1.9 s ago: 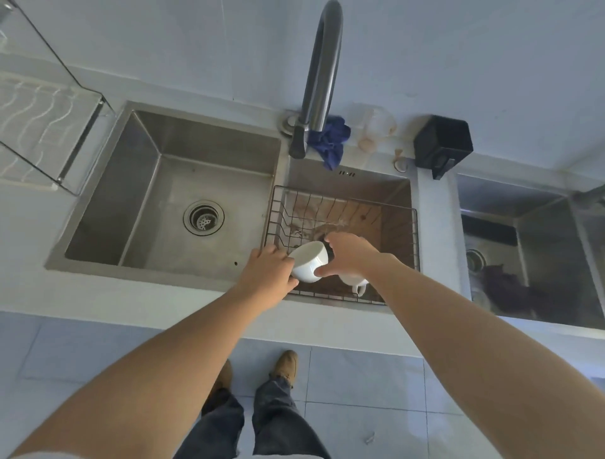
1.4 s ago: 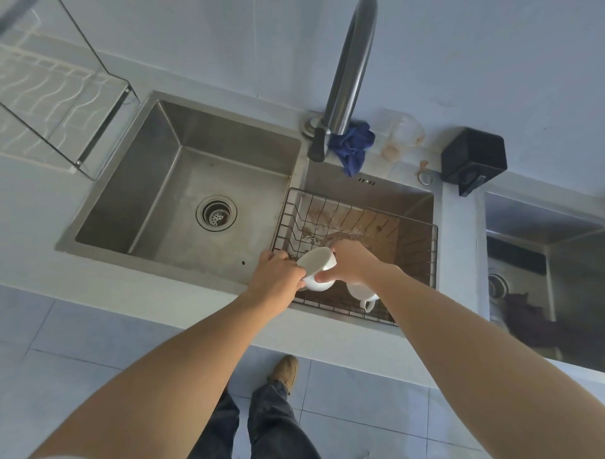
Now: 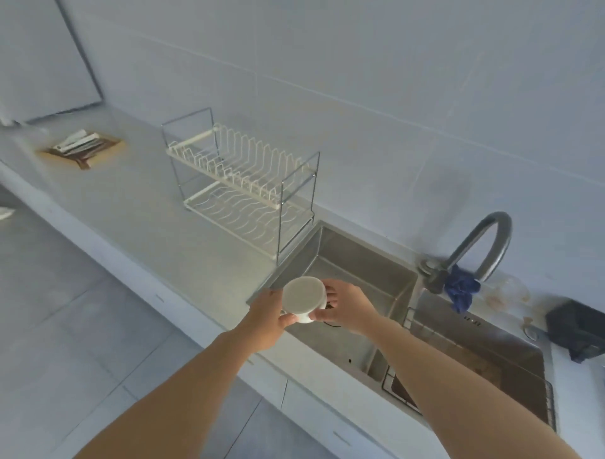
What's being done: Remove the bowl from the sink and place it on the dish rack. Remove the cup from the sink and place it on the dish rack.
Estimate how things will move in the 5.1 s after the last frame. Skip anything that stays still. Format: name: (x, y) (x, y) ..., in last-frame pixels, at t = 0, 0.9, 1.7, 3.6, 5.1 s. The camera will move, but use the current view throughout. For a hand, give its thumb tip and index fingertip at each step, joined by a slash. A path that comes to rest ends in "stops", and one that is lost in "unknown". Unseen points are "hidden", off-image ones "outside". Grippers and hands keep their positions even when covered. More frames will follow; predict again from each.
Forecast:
wide white bowl with handle: (303, 298) (196, 230) (204, 201) (206, 202) (202, 193)
left hand: (293, 315)/(286, 296) (172, 235)/(171, 228) (191, 193)/(178, 200) (193, 191)/(190, 202) (264, 294)/(265, 276)
right hand: (311, 320)/(314, 287) (188, 241)/(201, 220) (197, 185)/(206, 187) (203, 185)/(201, 189) (286, 306)/(323, 303)

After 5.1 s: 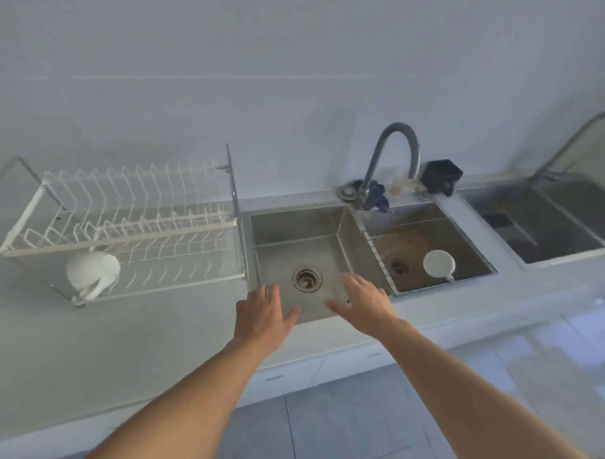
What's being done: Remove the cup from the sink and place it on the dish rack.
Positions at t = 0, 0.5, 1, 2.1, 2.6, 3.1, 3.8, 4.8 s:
small white cup: (439, 265) (439, 265) (439, 265) (442, 265) (439, 266) (436, 243) (339, 281) (156, 270)
left hand: (297, 307)/(275, 293) (425, 285)/(400, 264) (449, 256)/(425, 250) (459, 270)/(447, 283) (449, 272)/(440, 281) (443, 254)/(439, 259) (341, 301)/(347, 307) (142, 293)/(150, 297)
right hand: (325, 299)/(340, 273) (457, 286)/(468, 265) (472, 254)/(475, 239) (461, 270)/(434, 251) (456, 271)/(432, 257) (455, 246)/(434, 235) (360, 290)/(344, 274) (148, 276)/(155, 262)

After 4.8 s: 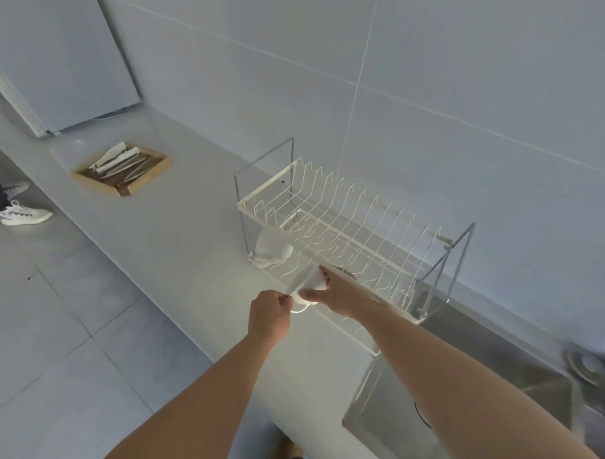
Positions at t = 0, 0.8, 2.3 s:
small white cup: (308, 285) (293, 261) (296, 263)
left hand: (286, 298)/(288, 303) (281, 270)/(281, 288) (276, 274)/(279, 280)
right hand: (300, 292)/(312, 278) (287, 261)/(305, 261) (289, 264)/(310, 250)

